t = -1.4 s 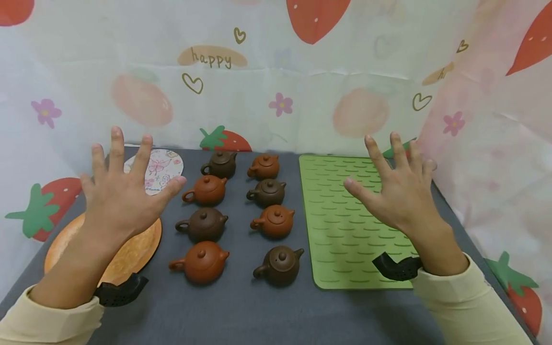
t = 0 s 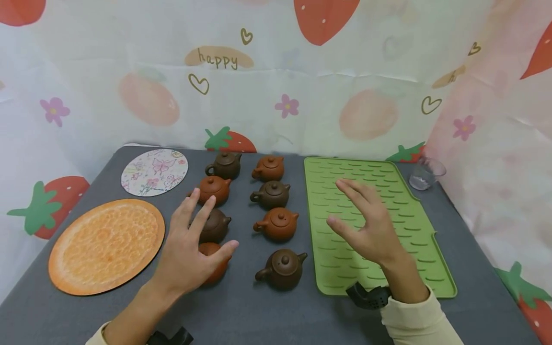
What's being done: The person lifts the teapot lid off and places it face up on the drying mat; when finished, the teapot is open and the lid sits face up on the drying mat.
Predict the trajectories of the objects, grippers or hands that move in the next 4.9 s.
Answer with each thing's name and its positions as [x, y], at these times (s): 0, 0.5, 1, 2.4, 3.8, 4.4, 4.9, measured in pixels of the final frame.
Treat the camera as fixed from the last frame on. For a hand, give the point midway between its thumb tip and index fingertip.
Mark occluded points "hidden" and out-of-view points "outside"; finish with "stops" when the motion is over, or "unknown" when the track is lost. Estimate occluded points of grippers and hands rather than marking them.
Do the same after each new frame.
dark brown teapot lid: [285, 263] [285, 263] [285, 263] [283, 262] [296, 240] [319, 233] [342, 241]
left hand: [226, 215] [254, 238] [266, 257] [267, 266] stops
right hand: [326, 200] [312, 210] [299, 220] [280, 255] [294, 230] [316, 228] [336, 236]

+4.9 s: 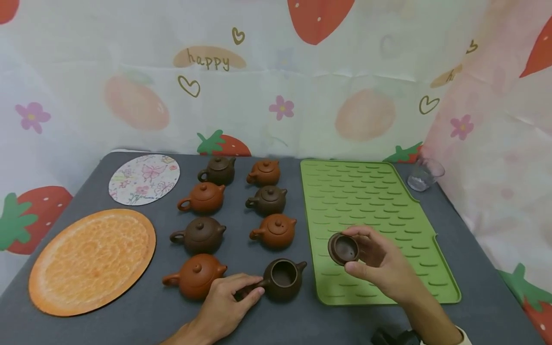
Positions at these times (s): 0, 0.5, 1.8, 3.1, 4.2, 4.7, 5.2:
dark brown teapot lid: [343, 249] [374, 257] [412, 270] [410, 277] stops
left hand: [264, 277] [264, 278] [264, 277] [245, 268] [177, 251] [178, 256] [183, 262]
right hand: [336, 244] [365, 249] [395, 258] [401, 249] [348, 253] [296, 245] [234, 246]

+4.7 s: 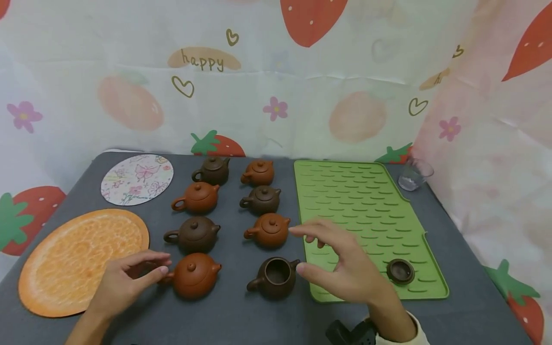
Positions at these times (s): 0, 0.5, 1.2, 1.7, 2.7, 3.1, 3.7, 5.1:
large red-brown teapot lid: [193, 267] [193, 267] [193, 267] [191, 266] [187, 266] [185, 262] [187, 254] [252, 235]
right hand: [289, 243] [228, 244] [188, 249] [190, 255] [192, 256] [197, 255] [198, 244] [253, 229]

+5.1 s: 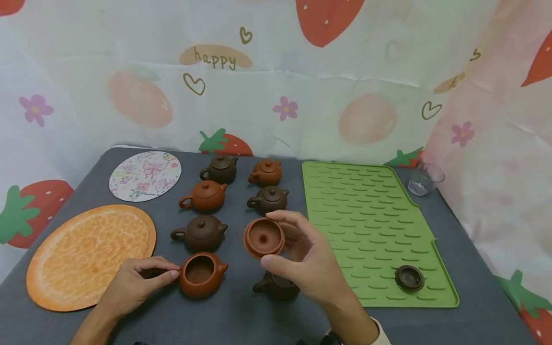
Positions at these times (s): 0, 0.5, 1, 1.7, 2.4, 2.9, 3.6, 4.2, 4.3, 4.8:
large red-brown teapot lid: [263, 238] [307, 241] [335, 245] [348, 268] [349, 275] [357, 280] stops
left hand: [183, 263] [183, 263] [183, 263] [182, 264] [182, 263] [176, 251] [214, 218] [261, 201] [262, 201] [264, 210]
right hand: [263, 231] [306, 235] [331, 240] [340, 256] [339, 263] [343, 255] [340, 220] [304, 198] [299, 198] [283, 203]

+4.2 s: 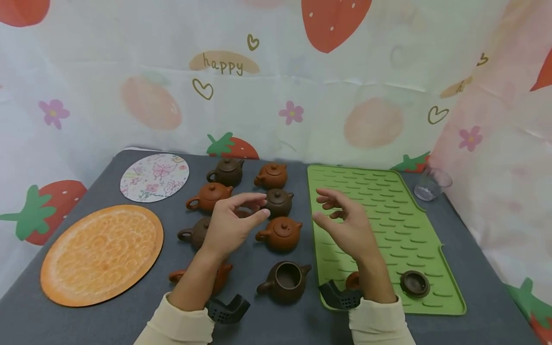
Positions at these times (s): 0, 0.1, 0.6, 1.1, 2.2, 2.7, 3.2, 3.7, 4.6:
small red-brown teapot lid: [283, 228] [283, 228] [283, 228] [283, 228] [282, 218] [284, 211] [289, 208] [298, 202] [360, 207]
left hand: [266, 203] [267, 202] [269, 212] [267, 219] [266, 227] stops
right hand: [309, 200] [304, 200] [288, 205] [281, 214] [282, 214] [286, 211] [291, 198] [295, 200] [351, 206]

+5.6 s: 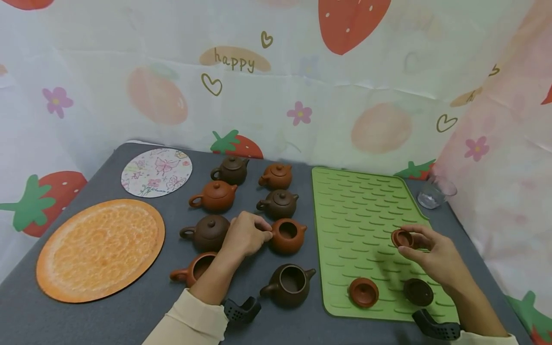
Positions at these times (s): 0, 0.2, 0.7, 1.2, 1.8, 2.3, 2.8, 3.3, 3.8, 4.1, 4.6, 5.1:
small red-brown teapot lid: [402, 239] [403, 244] [403, 254] stops
left hand: [270, 229] [270, 229] [270, 229] [270, 228] [256, 209] [215, 197] [199, 203] [194, 210] [195, 217] [197, 220] stops
right hand: [386, 231] [386, 237] [386, 247] [388, 245] [390, 218] [346, 205] [286, 200] [244, 206] [222, 213] [216, 215] [211, 219] [210, 222]

